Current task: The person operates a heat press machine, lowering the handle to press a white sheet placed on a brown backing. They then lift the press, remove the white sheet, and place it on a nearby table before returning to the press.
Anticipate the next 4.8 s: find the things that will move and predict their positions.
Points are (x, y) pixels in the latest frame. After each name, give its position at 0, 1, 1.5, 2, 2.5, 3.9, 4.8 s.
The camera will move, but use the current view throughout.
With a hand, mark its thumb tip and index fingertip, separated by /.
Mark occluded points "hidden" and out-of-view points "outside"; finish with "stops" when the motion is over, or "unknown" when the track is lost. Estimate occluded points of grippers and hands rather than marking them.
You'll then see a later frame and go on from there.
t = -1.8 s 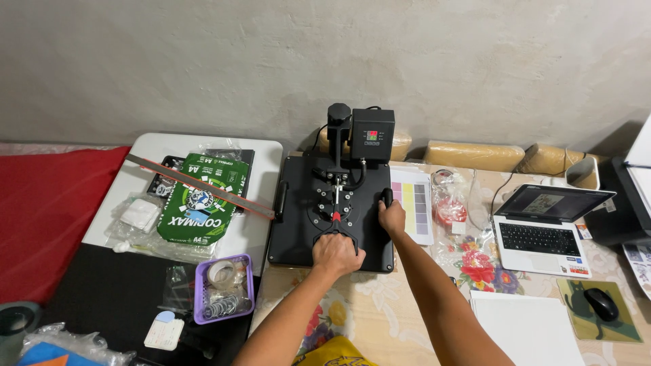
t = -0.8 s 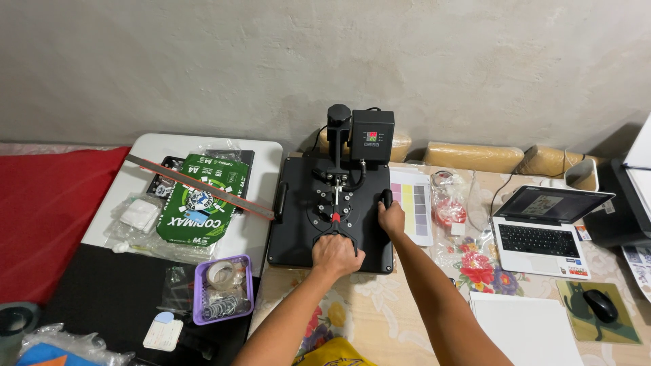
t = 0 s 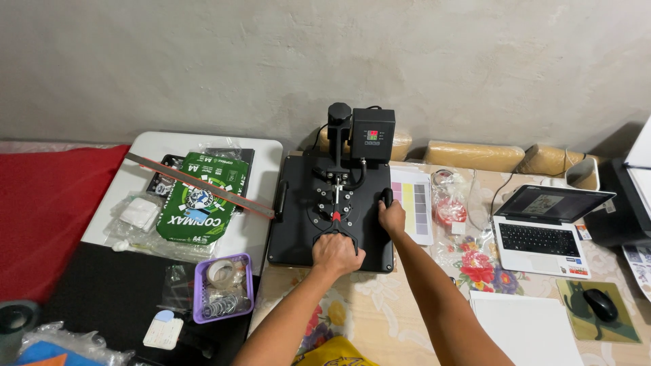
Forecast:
right hand: (381, 200)/(387, 206) (381, 200)/(387, 206) (380, 200)/(387, 206) (381, 200)/(388, 206) (381, 201)/(388, 207) (386, 219)/(392, 214) (382, 221)/(392, 218)

